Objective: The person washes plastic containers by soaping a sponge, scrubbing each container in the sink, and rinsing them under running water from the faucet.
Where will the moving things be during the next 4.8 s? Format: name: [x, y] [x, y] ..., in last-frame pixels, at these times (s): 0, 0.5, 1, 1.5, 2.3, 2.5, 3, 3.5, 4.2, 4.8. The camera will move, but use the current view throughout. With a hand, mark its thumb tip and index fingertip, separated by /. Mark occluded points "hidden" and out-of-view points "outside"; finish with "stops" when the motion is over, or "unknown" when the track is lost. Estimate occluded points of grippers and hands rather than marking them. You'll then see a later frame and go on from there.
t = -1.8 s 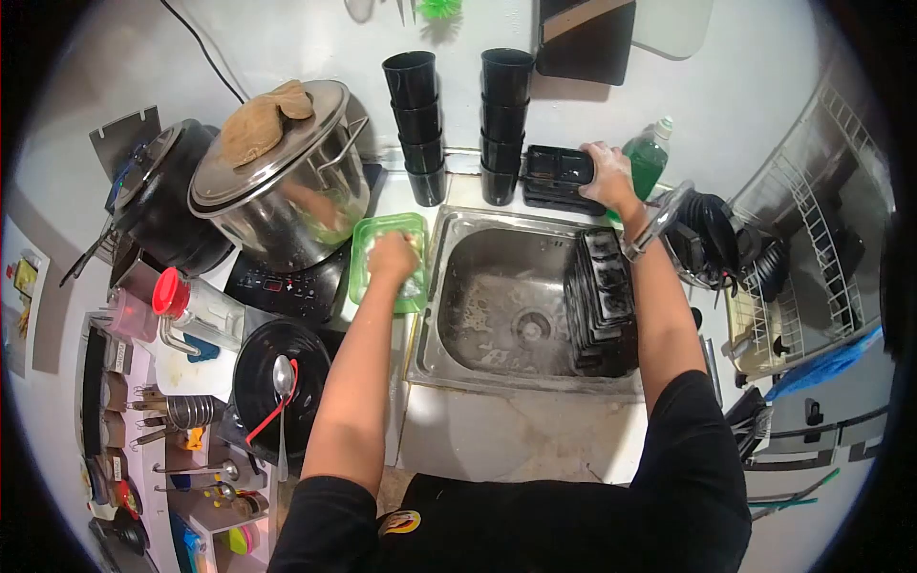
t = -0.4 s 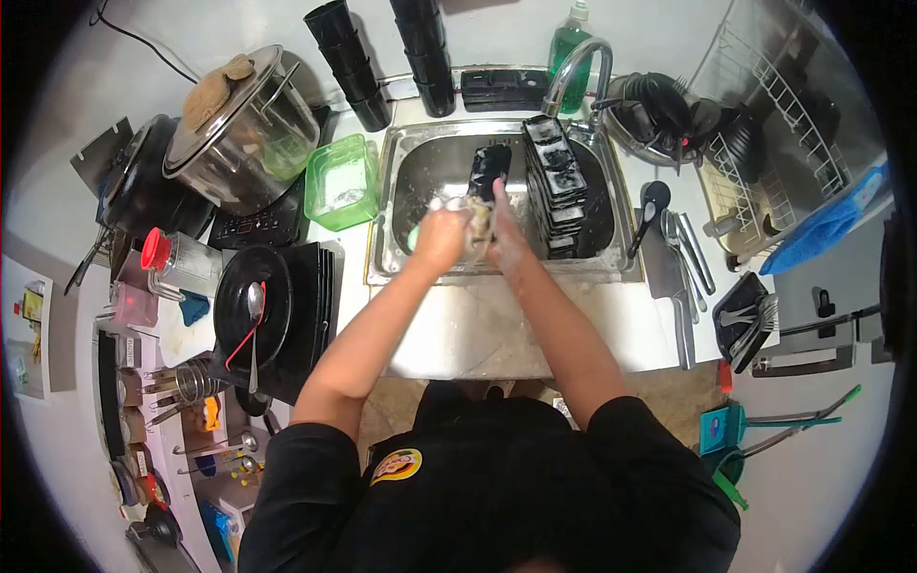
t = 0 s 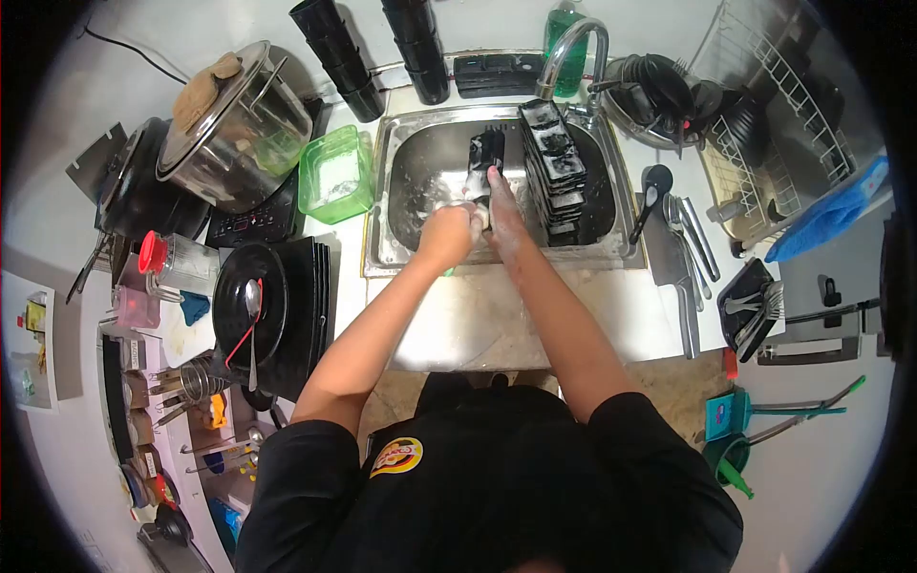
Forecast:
yellow and green sponge: [479, 218] [458, 188] [435, 157] [411, 126] [467, 188] [480, 181] [470, 157] [461, 136] [474, 179] [485, 214]
green mesh scrubbing cloth: [449, 269] [464, 273] [433, 228] [398, 180] [436, 232] [439, 224] [445, 206] [451, 190] [435, 164] hidden
black divided plastic tray: [484, 169] [480, 172] [477, 182] [471, 180] [482, 177] [461, 187] [465, 209] [463, 216] [441, 191] [491, 171]
left hand: [475, 220]/[472, 220] [481, 218]/[475, 223] [343, 111]/[335, 128] [418, 133]/[412, 126] [464, 186]/[468, 186] [497, 185]/[483, 175] [481, 135]/[470, 141] [443, 134]/[467, 133] [403, 135]/[423, 148] [453, 127]/[460, 136]
right hand: [501, 167]/[481, 174] [491, 169]/[485, 170] [485, 175]/[475, 173] [471, 202]/[451, 190] [470, 204]/[478, 168] [453, 225]/[455, 177] [493, 247]/[484, 203] [483, 190]/[481, 191] [465, 182]/[450, 193] [511, 159]/[504, 167]

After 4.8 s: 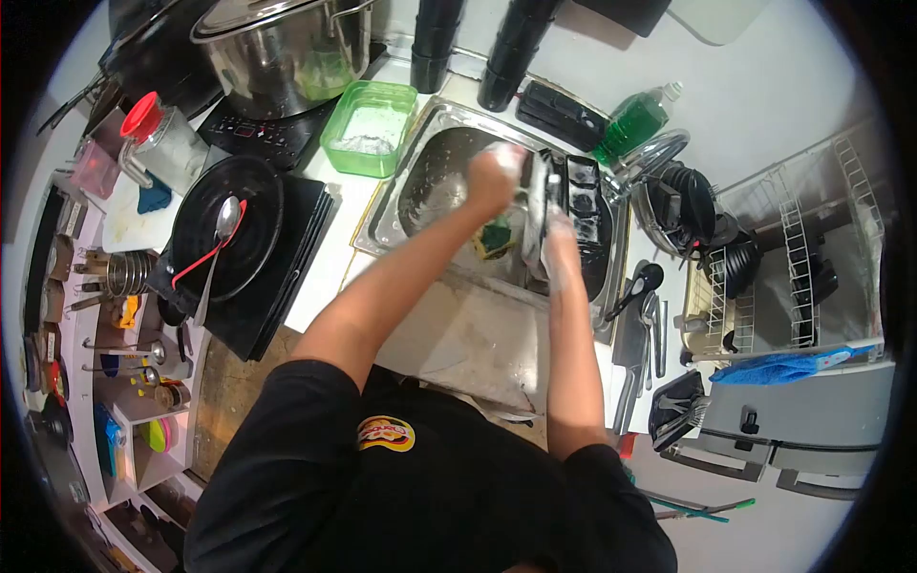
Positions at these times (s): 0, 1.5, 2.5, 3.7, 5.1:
yellow and green sponge: [494, 238] [394, 118] [399, 65] [491, 185] [542, 230]
black divided plastic tray: [539, 212] [496, 249] stops
black divided plastic tray: [560, 113] [560, 113] [548, 102] [528, 167] [481, 251]
left hand: [519, 150]/[518, 160] [391, 102]/[389, 66] [394, 80]/[388, 67] [491, 179]/[493, 177] [536, 230]/[534, 220]
right hand: [545, 202]/[531, 204] [498, 242]/[501, 241] [564, 129]/[572, 91] [507, 172]/[512, 166] [492, 263]/[497, 219]

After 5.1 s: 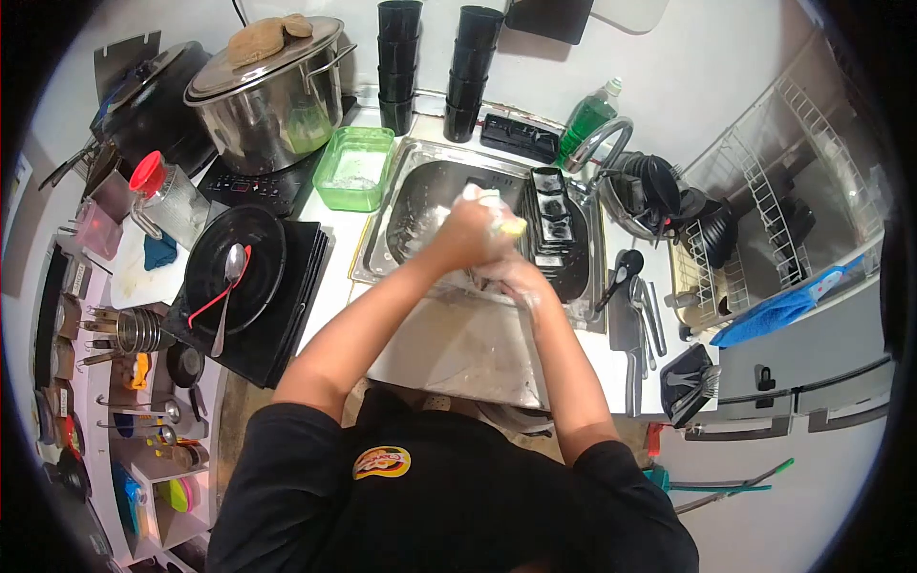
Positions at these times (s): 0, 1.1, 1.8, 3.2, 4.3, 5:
yellow and green sponge: [509, 226] [451, 173] [486, 208] [456, 213] [493, 205] [488, 231]
green mesh scrubbing cloth: hidden [441, 215] hidden [443, 253] hidden hidden
black divided plastic tray: [466, 265] [474, 242] [494, 247] [509, 215] [505, 209] [492, 217]
left hand: [507, 232]/[505, 224] [442, 192]/[472, 192] [495, 222]/[492, 202] [452, 197]/[462, 207] [492, 216]/[490, 192] [484, 234]/[480, 227]
right hand: [476, 272]/[475, 234] [477, 227]/[468, 222] [506, 222]/[501, 205] [524, 187]/[504, 185] [527, 202]/[488, 190] [507, 198]/[493, 193]

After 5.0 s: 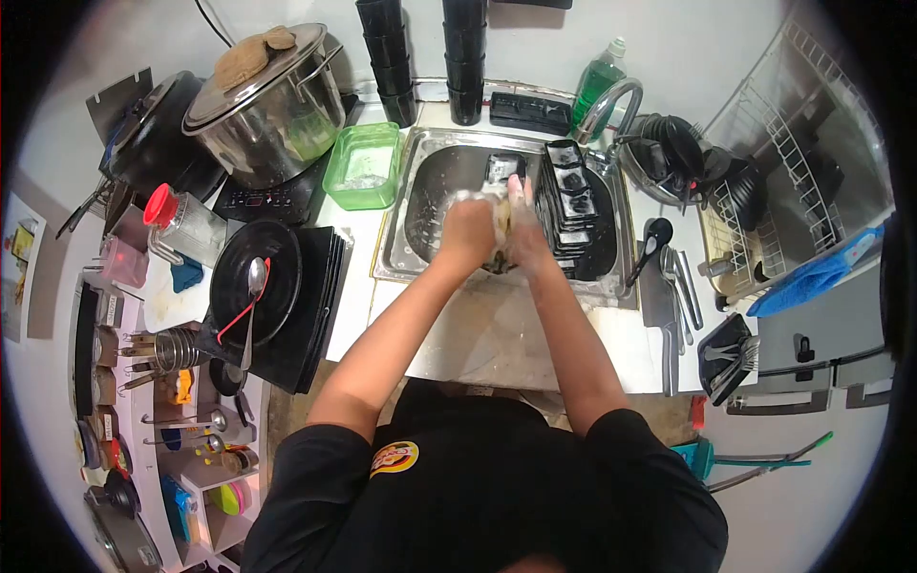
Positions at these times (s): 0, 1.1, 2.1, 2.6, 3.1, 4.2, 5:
yellow and green sponge: [503, 215] [514, 173] [406, 206] [371, 134] [383, 155] [366, 158] [366, 158]
green mesh scrubbing cloth: hidden hidden [444, 240] hidden hidden [417, 144] [478, 228]
black divided plastic tray: [503, 201] [502, 253] [523, 238] [516, 251] stops
black divided plastic tray: [530, 110] [530, 110] [530, 110] [530, 110] [523, 111] [472, 149] [497, 208]
left hand: [499, 218]/[494, 211] [524, 183]/[522, 166] [428, 201]/[422, 197] [380, 136]/[352, 131] [382, 184]/[380, 188] [418, 141]/[421, 135] [492, 240]/[482, 219]
right hand: [518, 179]/[505, 174] [497, 211]/[489, 187] [516, 229]/[522, 229] [490, 159]/[491, 156] [541, 129]/[545, 97] [488, 177]/[499, 142] [519, 197]/[475, 202]

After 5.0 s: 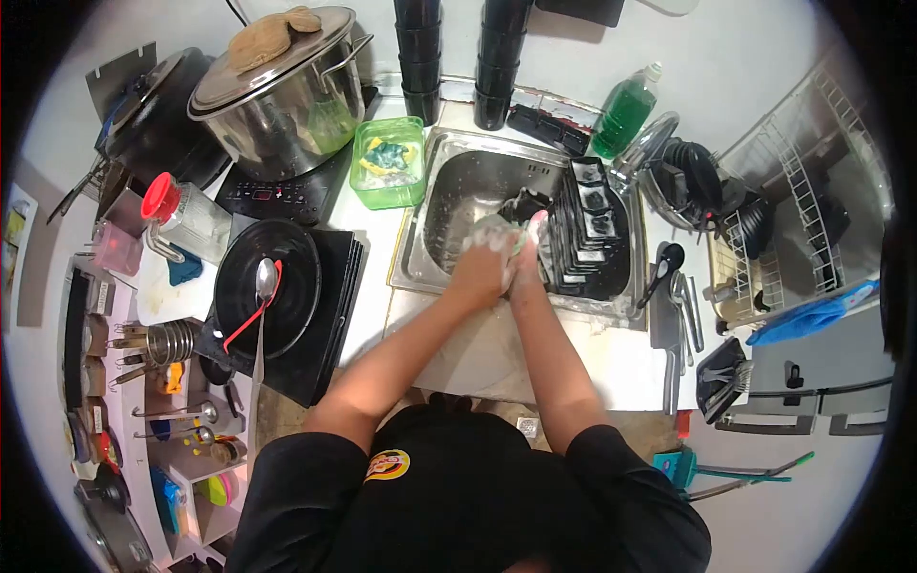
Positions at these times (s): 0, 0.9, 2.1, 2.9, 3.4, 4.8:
green mesh scrubbing cloth: [504, 244] [504, 223] [508, 212] [486, 202] [498, 180] [464, 231]
black divided plastic tray: [521, 222] [520, 218] [515, 228] [518, 224] [499, 248] [519, 255]
left hand: [518, 258]/[509, 235] [513, 251]/[512, 244] [512, 219]/[512, 208] [499, 194]/[498, 187] [512, 171]/[506, 177] [462, 213]/[465, 225]
right hand: [544, 213]/[501, 215] [541, 211]/[505, 209] [541, 209]/[509, 203] [548, 215]/[511, 209] [506, 222]/[486, 226] [525, 243]/[529, 239]

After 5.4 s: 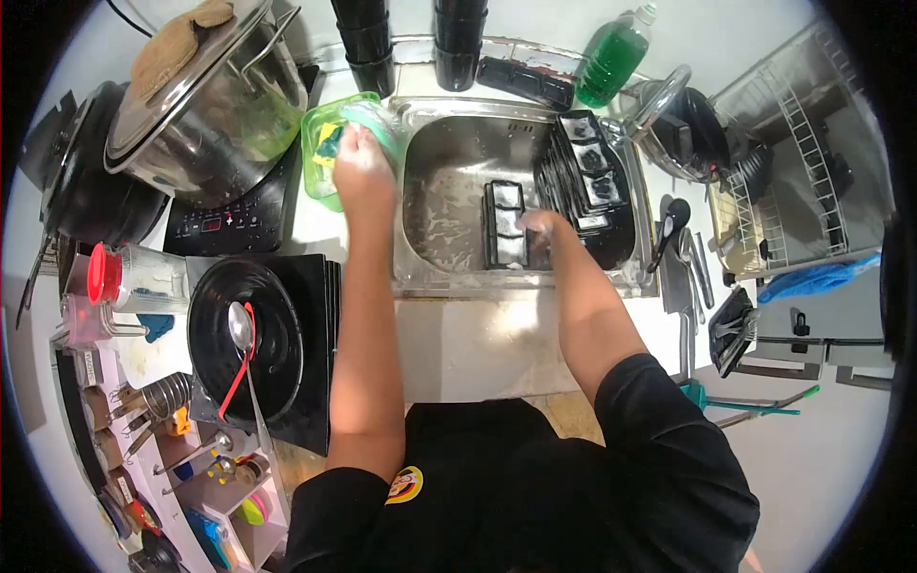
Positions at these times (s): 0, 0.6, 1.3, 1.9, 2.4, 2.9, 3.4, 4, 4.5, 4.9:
green mesh scrubbing cloth: [378, 132] [345, 140] stops
black divided plastic tray: [506, 225] [446, 207] [454, 200] stops
black divided plastic tray: [592, 160] [592, 160] [592, 163] [581, 167] [572, 169] [509, 213] [529, 210] [553, 213] [550, 191] [550, 191]
black divided plastic tray: hidden hidden hidden hidden [650, 186] [650, 186] [607, 189] [617, 188] [607, 181] [553, 186]
left hand: [371, 130]/[370, 125] [403, 171]/[390, 158] [599, 155]/[578, 160] [603, 155]/[605, 165] [590, 164]/[592, 169] [516, 202]/[502, 197] [539, 198]/[540, 205] [576, 168]/[583, 181] [582, 180]/[585, 183] [533, 176]/[535, 182]
right hand: [512, 232]/[518, 230] [446, 204]/[449, 196] [639, 173]/[626, 169] [602, 155]/[582, 157] [613, 163]/[581, 153] [648, 191]/[624, 184] [585, 207]/[585, 201] [603, 194]/[603, 183] [601, 191]/[604, 175] [585, 194]/[597, 175]

